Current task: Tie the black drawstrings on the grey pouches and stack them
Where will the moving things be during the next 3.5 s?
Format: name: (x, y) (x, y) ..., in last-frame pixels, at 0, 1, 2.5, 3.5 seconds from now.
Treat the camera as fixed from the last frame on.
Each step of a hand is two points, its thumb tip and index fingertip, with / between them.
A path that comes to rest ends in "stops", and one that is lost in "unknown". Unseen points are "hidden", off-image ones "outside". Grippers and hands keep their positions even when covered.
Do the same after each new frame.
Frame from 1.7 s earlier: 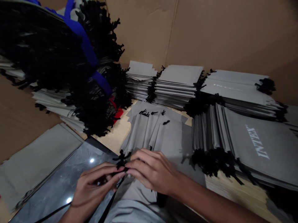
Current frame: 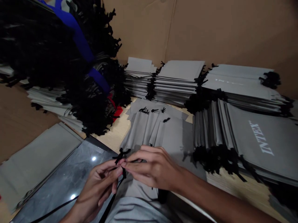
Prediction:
grey pouch with black drawstring: (136, 189) (133, 192) (131, 197) (138, 189)
left hand: (124, 167)/(126, 164) (125, 169)/(124, 171) (128, 180)/(129, 176) (128, 171)/(129, 172)
right hand: (129, 171)/(123, 168) (131, 169)/(129, 170) (135, 179)/(132, 174) (141, 161)/(139, 163)

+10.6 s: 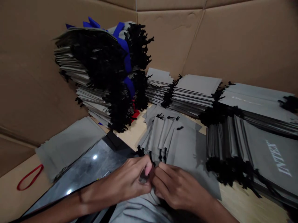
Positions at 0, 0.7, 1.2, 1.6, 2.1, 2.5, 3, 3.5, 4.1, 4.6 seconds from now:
grey pouch with black drawstring: (148, 191) (161, 177) (166, 145) (160, 141) (160, 144) (161, 143) (161, 144) (162, 141) stops
left hand: (142, 182)/(145, 177) (156, 165)/(159, 162) (169, 140)/(170, 137) (159, 137)/(159, 136) (154, 140)/(154, 138) (156, 141)/(154, 136) (161, 140)/(154, 133) (162, 140)/(154, 132) (167, 135)/(153, 129) (161, 138)/(157, 131)
right hand: (157, 180)/(153, 181) (170, 166)/(165, 161) (172, 147)/(168, 141) (168, 144)/(165, 141) (165, 142)/(163, 141) (166, 144)/(162, 139) (167, 143)/(165, 139) (166, 141)/(166, 138) (166, 139)/(167, 135) (164, 142)/(164, 140)

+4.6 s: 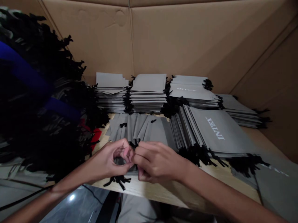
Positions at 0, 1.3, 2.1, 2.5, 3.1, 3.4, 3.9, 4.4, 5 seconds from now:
left hand: (131, 164)/(124, 158) (134, 161)/(127, 154) (124, 152)/(129, 146) (124, 153)/(126, 148) (124, 149)/(126, 145) (125, 149)/(121, 158) (126, 146)/(123, 152) (125, 153)/(121, 161) (128, 155)/(124, 160)
right hand: (135, 167)/(136, 164) (137, 163)/(135, 159) (130, 151)/(126, 149) (132, 150)/(131, 152) (134, 150)/(135, 152) (134, 151)/(135, 153) (134, 152)/(134, 153) (131, 152)/(135, 156) (133, 153)/(134, 159)

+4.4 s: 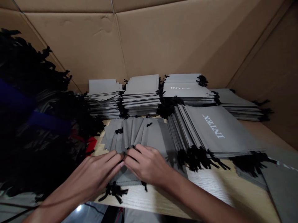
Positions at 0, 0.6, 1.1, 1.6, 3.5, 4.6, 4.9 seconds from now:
left hand: (119, 162)/(116, 171) (122, 165)/(119, 170) (111, 154)/(112, 147) unknown
right hand: (126, 161)/(130, 165) (128, 162)/(130, 168) (126, 160)/(131, 161) (128, 163)/(130, 166) (127, 172)/(123, 166) (125, 167)/(125, 162) (125, 168)/(124, 164)

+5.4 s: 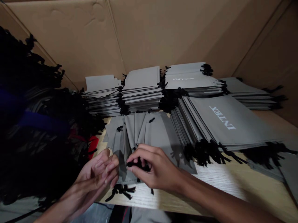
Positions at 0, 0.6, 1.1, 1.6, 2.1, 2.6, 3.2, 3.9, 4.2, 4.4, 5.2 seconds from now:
right hand: (129, 169)/(126, 165) (133, 169)/(127, 168) (130, 169)/(124, 167) (128, 170)/(123, 165) (129, 173)/(126, 166) (129, 173)/(128, 167) (133, 179)/(131, 173) (131, 183)/(131, 178) (129, 187)/(130, 180) (128, 188)/(127, 181) (133, 183)/(129, 179)

